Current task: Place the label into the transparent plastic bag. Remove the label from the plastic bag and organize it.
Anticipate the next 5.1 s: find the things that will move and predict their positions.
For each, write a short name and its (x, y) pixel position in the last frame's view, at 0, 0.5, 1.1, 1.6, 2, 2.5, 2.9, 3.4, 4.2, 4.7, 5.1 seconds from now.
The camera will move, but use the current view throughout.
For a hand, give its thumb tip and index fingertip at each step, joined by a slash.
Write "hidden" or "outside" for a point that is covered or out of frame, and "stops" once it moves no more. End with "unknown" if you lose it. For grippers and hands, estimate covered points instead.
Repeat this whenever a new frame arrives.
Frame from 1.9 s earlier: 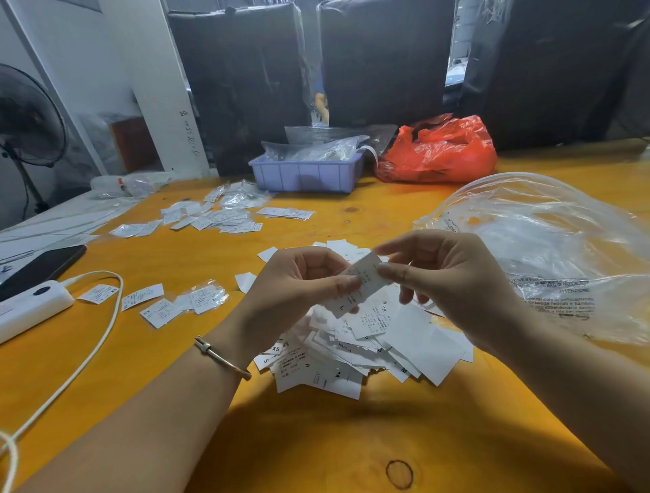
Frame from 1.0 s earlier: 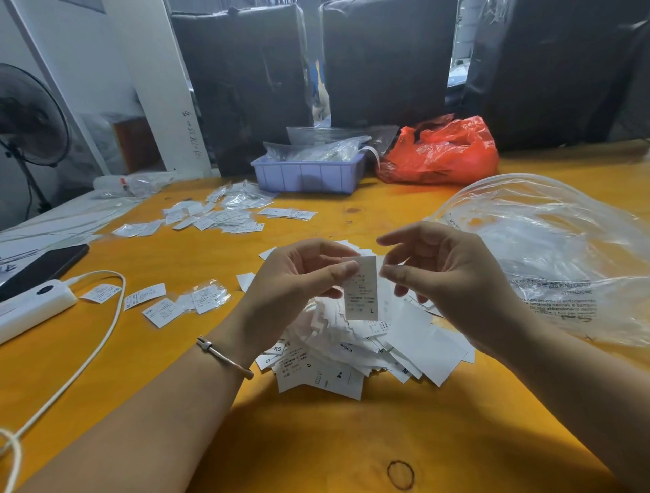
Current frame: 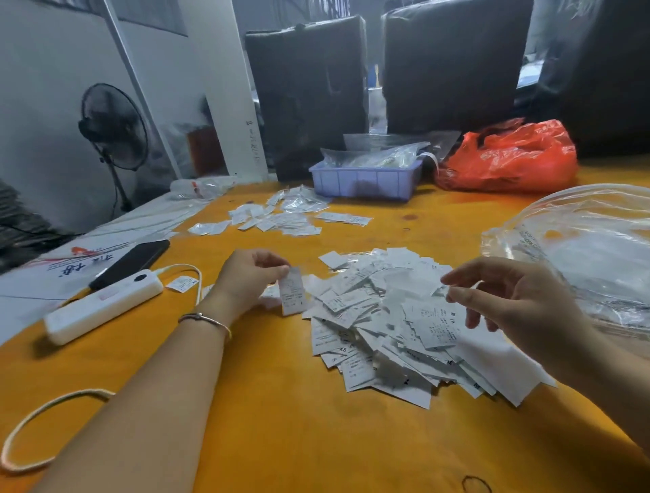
white L size label in small clear bag: (291, 291) (282, 302) stops
white XL size label: hidden hidden hidden hidden hidden hidden hidden (433, 326) (427, 335) (456, 294) (471, 297)
small clear plastic bag: hidden hidden hidden hidden (586, 226) (437, 279) (427, 284) (398, 265) (388, 261) (409, 277) (410, 268)
left hand: (284, 269)/(289, 268) (283, 248)/(290, 250) (411, 279)/(412, 278) (402, 278)/(407, 278) (403, 278)/(408, 277) (458, 288)/(443, 243) (435, 284)/(422, 294) (406, 265)/(397, 267) (394, 261)/(387, 248) (405, 281)/(413, 263) (414, 272)/(404, 259)
right hand: (449, 291)/(444, 282) (464, 282)/(454, 276) (567, 273)/(575, 255) (584, 251)/(586, 255) (592, 207)/(601, 214) (462, 284)/(455, 255) (462, 282)/(466, 258) (454, 326)/(453, 309) (421, 343)/(424, 314) (448, 293)/(452, 272) (462, 277)/(453, 257)

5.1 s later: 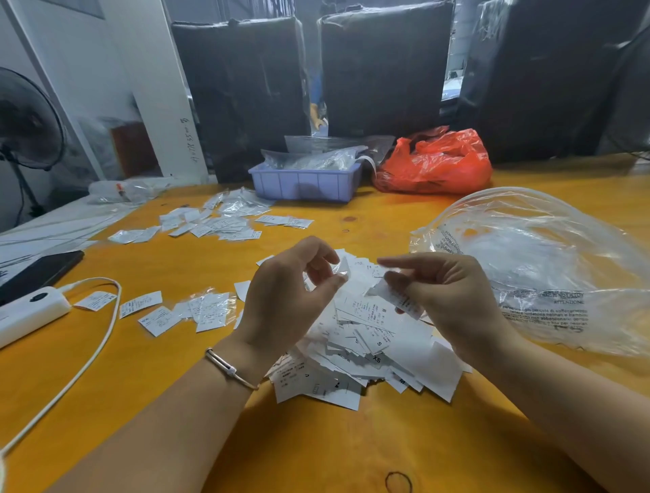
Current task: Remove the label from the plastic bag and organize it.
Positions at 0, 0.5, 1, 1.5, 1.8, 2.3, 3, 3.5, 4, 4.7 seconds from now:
white XL size label: (397, 295) (404, 305) (393, 313) (393, 297) (396, 291) (392, 278) (378, 286) (382, 284) (384, 287) (382, 291)
small clear plastic bag: (341, 270) (346, 277) (351, 273) (358, 275) (359, 269) (348, 277) (360, 283) (362, 282) (359, 275) (356, 290)
left hand: (345, 274)/(335, 261) (350, 278)/(344, 267) (358, 277)/(349, 261) (377, 304)/(364, 261) (358, 275)/(357, 272) (340, 272)/(339, 277) (361, 288)/(345, 290) (388, 315)/(376, 252) (347, 263)/(351, 242) (384, 326)/(370, 255)
right hand: (389, 276)/(379, 258) (382, 283)/(379, 266) (368, 303)/(360, 262) (381, 283)/(376, 280) (386, 280)/(372, 263) (398, 279)/(398, 250) (376, 275)/(369, 287) (383, 277)/(378, 283) (389, 276)/(378, 285) (379, 287)/(380, 294)

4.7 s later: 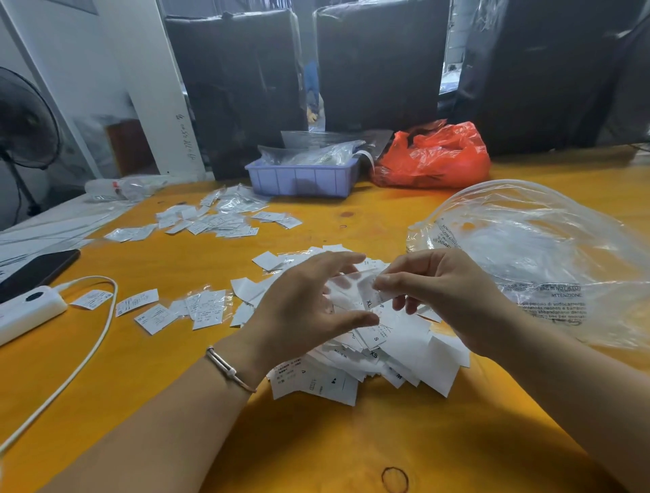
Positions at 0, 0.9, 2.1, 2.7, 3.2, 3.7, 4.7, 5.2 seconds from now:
white XL size label: (378, 287) (409, 235) (365, 282) (357, 295) (350, 284) (380, 284) (357, 292) (353, 304)
small clear plastic bag: (352, 286) (344, 269) (354, 292) (355, 297) (350, 284) (380, 284) (357, 290) (353, 301)
left hand: (380, 321)/(366, 250) (337, 251)/(341, 263) (362, 290)/(357, 289) (364, 286)/(358, 288) (353, 269)/(357, 274) (343, 251)/(341, 255) (355, 275)/(351, 282) (364, 275)/(363, 281)
right hand: (375, 282)/(376, 290) (413, 239)/(413, 214) (386, 268)/(384, 260) (380, 274)/(370, 272) (370, 281)/(375, 283) (397, 254)/(399, 266) (374, 276)/(372, 285) (361, 299)/(368, 301)

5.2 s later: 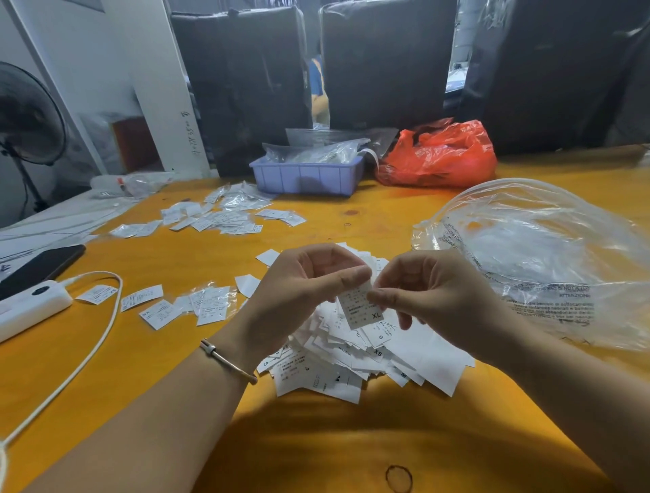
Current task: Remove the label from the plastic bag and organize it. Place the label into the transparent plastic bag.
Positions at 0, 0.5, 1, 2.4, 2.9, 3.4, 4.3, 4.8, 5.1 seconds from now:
white XL size label: (359, 301) (368, 293) (307, 251) (214, 305) (214, 305) (214, 305) hidden hidden hidden
small clear plastic bag: (359, 298) (367, 291) (306, 250) (215, 302) (215, 302) (215, 302) hidden hidden hidden
small clear plastic bag: hidden hidden hidden hidden hidden (493, 241) (371, 281) (334, 254) (327, 255)
left hand: (369, 273)/(368, 278) (367, 265)/(364, 274) (294, 227)/(297, 232) (353, 261)/(362, 265) (342, 262)/(350, 261) (340, 262)/(347, 260) (379, 268)/(377, 268) (329, 242)/(330, 250) (324, 238)/(324, 246)
right hand: (366, 297)/(373, 299) (380, 282)/(384, 287) (383, 291)/(384, 273) (490, 256)/(501, 251) (500, 235)/(512, 244) (491, 239)/(506, 245) (372, 292)/(375, 298) (402, 281)/(402, 274) (365, 306)/(365, 286)

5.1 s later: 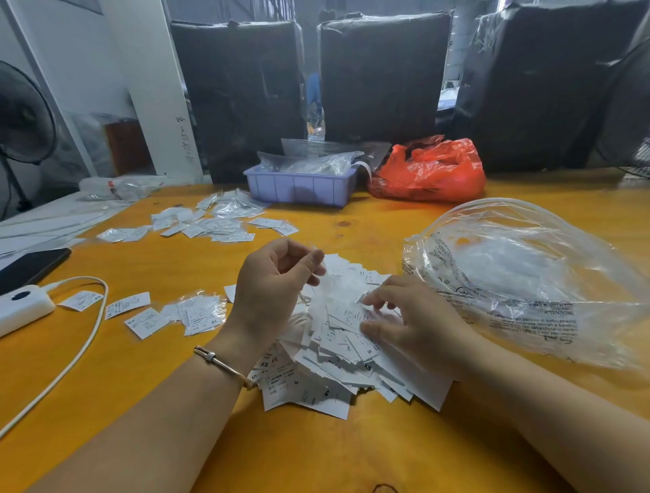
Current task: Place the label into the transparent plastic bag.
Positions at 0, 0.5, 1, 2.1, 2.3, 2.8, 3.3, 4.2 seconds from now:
small clear plastic bag: (319, 267) (317, 261) (328, 267) (330, 275) (330, 273) (332, 272) (338, 274) (350, 278)
white M size label: hidden hidden hidden (351, 323) (353, 320) (349, 331) (353, 334) (387, 309)
left hand: (317, 250)/(316, 259) (313, 251)/(317, 259) (330, 264)/(318, 271) (339, 275)/(330, 248) (344, 276)/(333, 244) (346, 272)/(336, 239) (346, 271)/(340, 242) (355, 270)/(356, 249)
right hand: (355, 320)/(356, 299) (354, 327)/(354, 299) (351, 331)/(349, 302) (351, 329)/(350, 300) (351, 330)/(351, 301) (344, 339)/(349, 311) (348, 342)/(354, 319) (371, 290)/(362, 294)

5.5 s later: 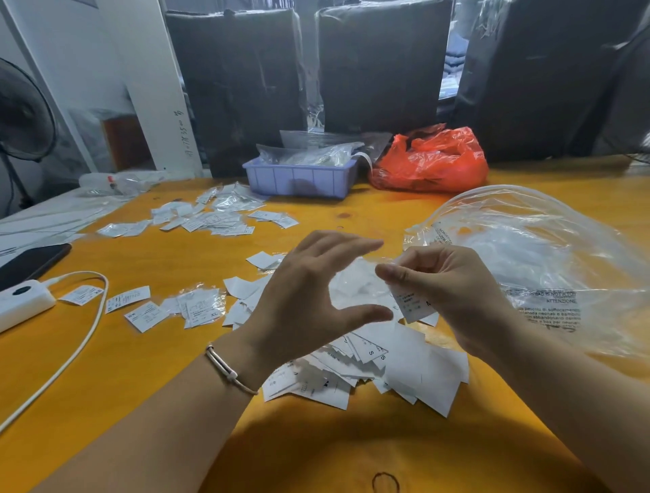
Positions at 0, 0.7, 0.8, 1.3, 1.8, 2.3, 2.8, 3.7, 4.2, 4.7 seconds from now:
small clear plastic bag: (363, 278) (348, 251) (348, 253) (353, 258) (362, 274) (363, 281) (355, 272) (362, 281) (353, 271) (351, 271)
white M size label: (411, 296) (420, 252) (414, 240) (400, 261) (401, 282) (401, 293) (403, 278) (389, 289) (427, 235) (404, 264)
left hand: (393, 307)/(379, 237) (352, 271)/(349, 233) (349, 271)/(346, 234) (355, 277)/(352, 238) (360, 270)/(362, 253) (357, 277)/(361, 256) (355, 276)/(358, 250) (373, 272)/(371, 271) (355, 263)/(360, 269) (357, 260)/(361, 267)
right hand: (382, 268)/(389, 283) (412, 254)/(404, 222) (416, 250)/(412, 208) (395, 259)/(395, 243) (390, 273)/(385, 261) (386, 289)/(384, 280) (394, 266)/(393, 260) (377, 286)/(375, 290) (420, 242)/(411, 219) (397, 265)/(385, 244)

